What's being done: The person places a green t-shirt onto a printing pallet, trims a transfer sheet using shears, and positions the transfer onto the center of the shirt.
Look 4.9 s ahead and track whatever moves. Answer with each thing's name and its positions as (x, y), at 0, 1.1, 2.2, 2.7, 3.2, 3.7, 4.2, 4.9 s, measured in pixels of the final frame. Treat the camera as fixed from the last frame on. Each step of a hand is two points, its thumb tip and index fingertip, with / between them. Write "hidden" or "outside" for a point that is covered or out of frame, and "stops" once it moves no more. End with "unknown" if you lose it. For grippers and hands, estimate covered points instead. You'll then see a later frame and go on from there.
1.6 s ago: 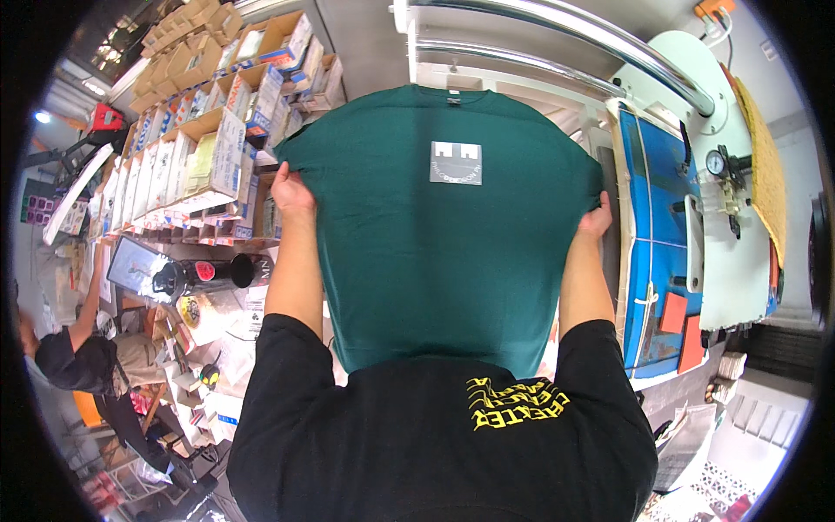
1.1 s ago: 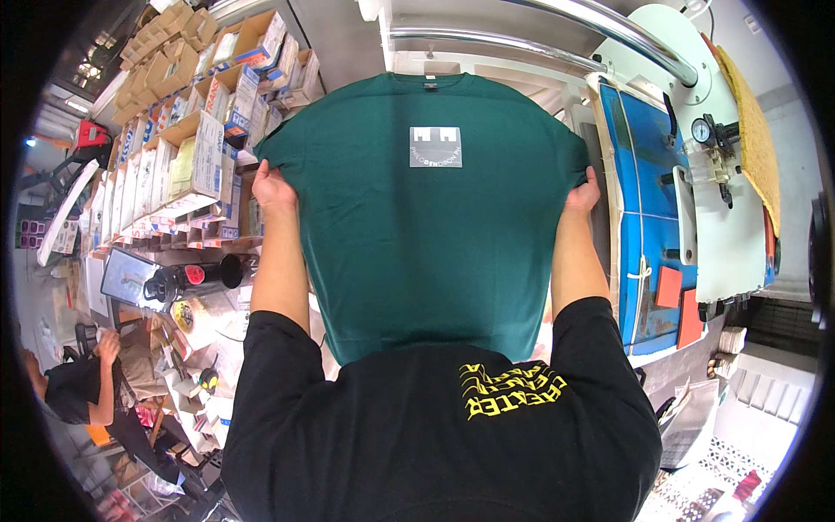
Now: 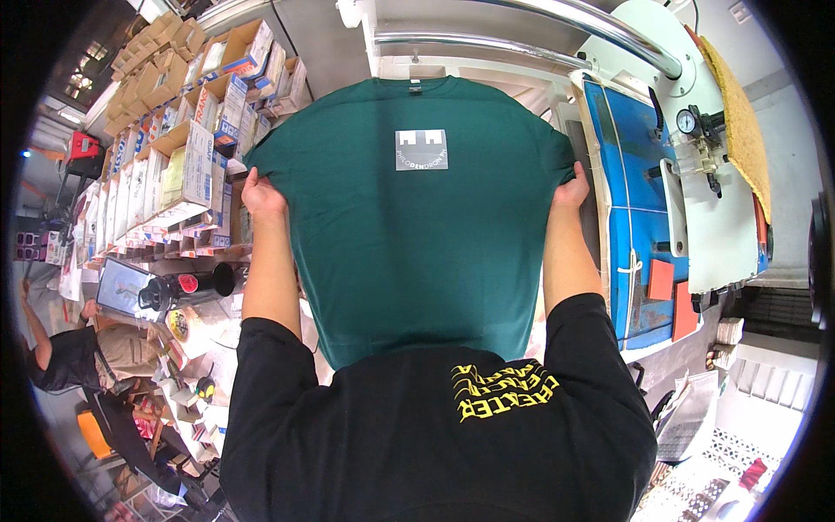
green t-shirt: (415, 219) (418, 225) (422, 225) (368, 372) stops
blue heat press head: (668, 209) (668, 209) (668, 209) (669, 204) (649, 210) (527, 247) (424, 265) (436, 269)
left hand: (256, 165)/(265, 154) (400, 195)/(402, 170) (389, 162)/(392, 153) (388, 262)/(376, 232) (349, 316)/(320, 299) (322, 353)/(308, 338) (342, 399)/(333, 387) (407, 407)/(403, 399)
right hand: (573, 159)/(565, 151) (434, 200)/(443, 167) (457, 167)/(463, 158) (695, 284)/(699, 288) (672, 283)/(680, 290) (538, 329)/(642, 307) (444, 337)/(529, 344) (453, 351)/(460, 342)

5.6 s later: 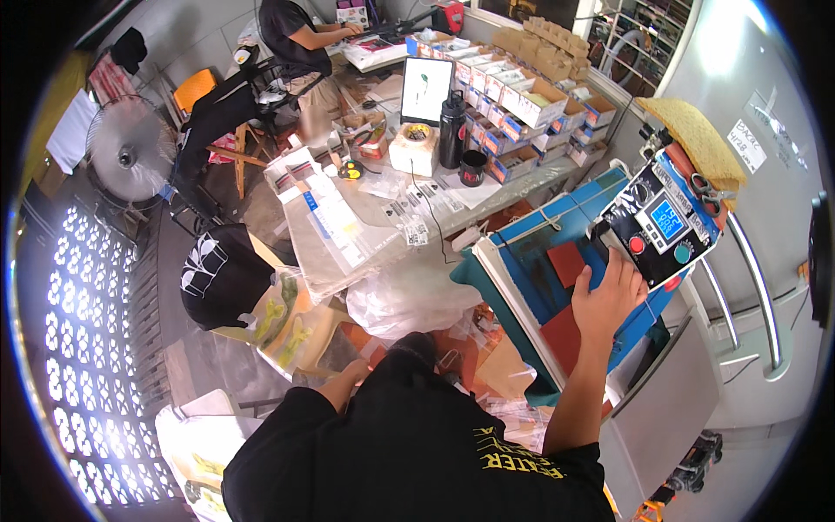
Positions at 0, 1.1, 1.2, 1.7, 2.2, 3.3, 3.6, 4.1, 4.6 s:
blue heat press head: (613, 241) (609, 243) (608, 242) (602, 256) (564, 254) stops
large translucent transfer film: (209, 489) (209, 489) (209, 489) (209, 489) (209, 489) (210, 489) (209, 468) (156, 370) (282, 298)
left hand: (377, 378)/(368, 374) (377, 378)/(368, 371) (374, 381)/(367, 374) (335, 380)/(336, 381) (256, 505)/(248, 514) outside outside outside (207, 477)/(195, 478)
right hand: (593, 268)/(614, 247) (587, 270)/(612, 249) (587, 261)/(609, 247) (598, 254)/(617, 243) (480, 241)/(497, 217) (223, 494)/(224, 492) (178, 441)/(178, 440) (132, 316)/(130, 309) (359, 307)/(359, 296)

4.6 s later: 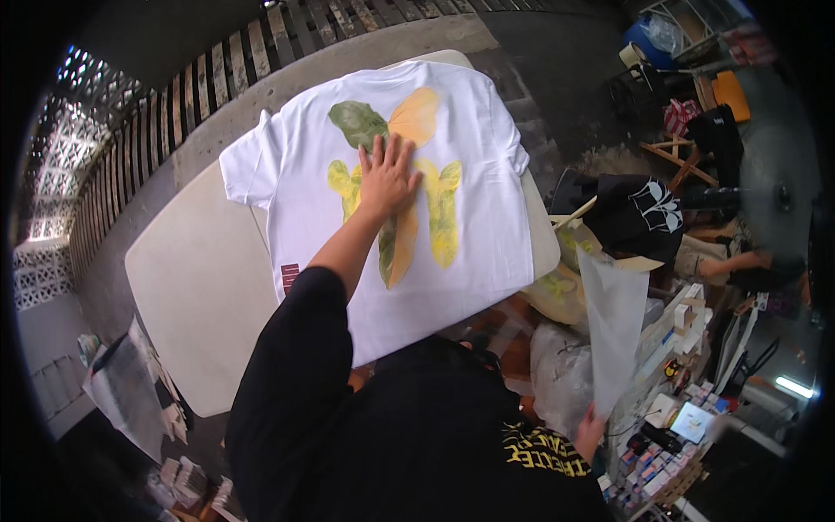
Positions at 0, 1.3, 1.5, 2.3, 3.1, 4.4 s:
blue heat press head: (582, 521) (582, 521) (582, 521) (582, 521) outside outside
large translucent transfer film: (613, 326) (587, 415) (585, 414) (575, 406) hidden hidden
left hand: (415, 172)/(405, 141) (569, 390)/(578, 383) (559, 385)/(569, 375) (545, 407)/(554, 400) (548, 414)/(549, 409) (622, 465)/(623, 463)
right hand: (594, 408)/(598, 402) (554, 456)/(556, 456) (581, 434)/(584, 435) outside outside (618, 482)/(625, 483)

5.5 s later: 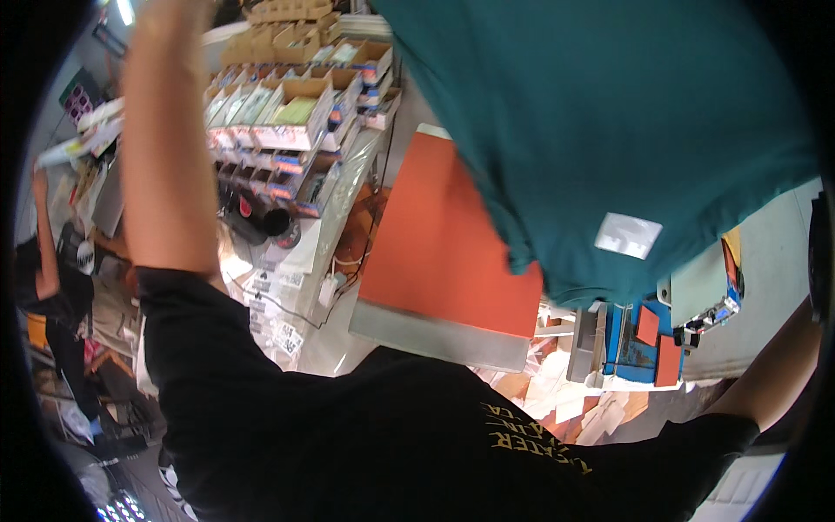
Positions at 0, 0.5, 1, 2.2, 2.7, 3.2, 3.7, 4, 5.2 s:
green t-shirt: hidden (492, 170) (592, 87) (466, 249) (465, 243) (480, 227) (474, 229) (480, 223) (534, 185)

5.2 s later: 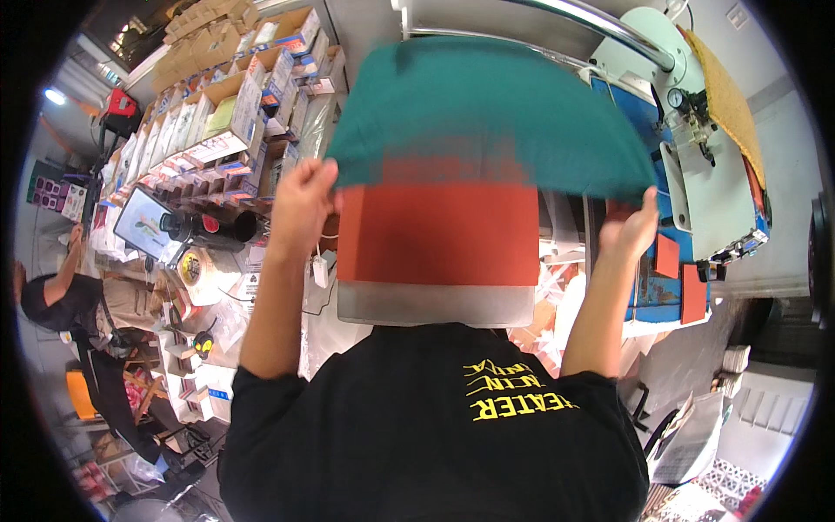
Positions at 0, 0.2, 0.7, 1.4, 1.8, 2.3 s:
green t-shirt: (476, 111) (459, 175) (449, 174) (437, 173) (438, 177) (459, 183)
left hand: (331, 168)/(335, 171) (360, 249)/(360, 253) (373, 268)/(362, 281) (385, 272)/(373, 281) (374, 257)/(365, 264) (384, 94)/(378, 98)
right hand: (653, 192)/(644, 178) (584, 255)/(577, 252) (530, 214)/(534, 211) (390, 72)/(395, 75) (390, 76)/(395, 79) (534, 116)/(536, 122)

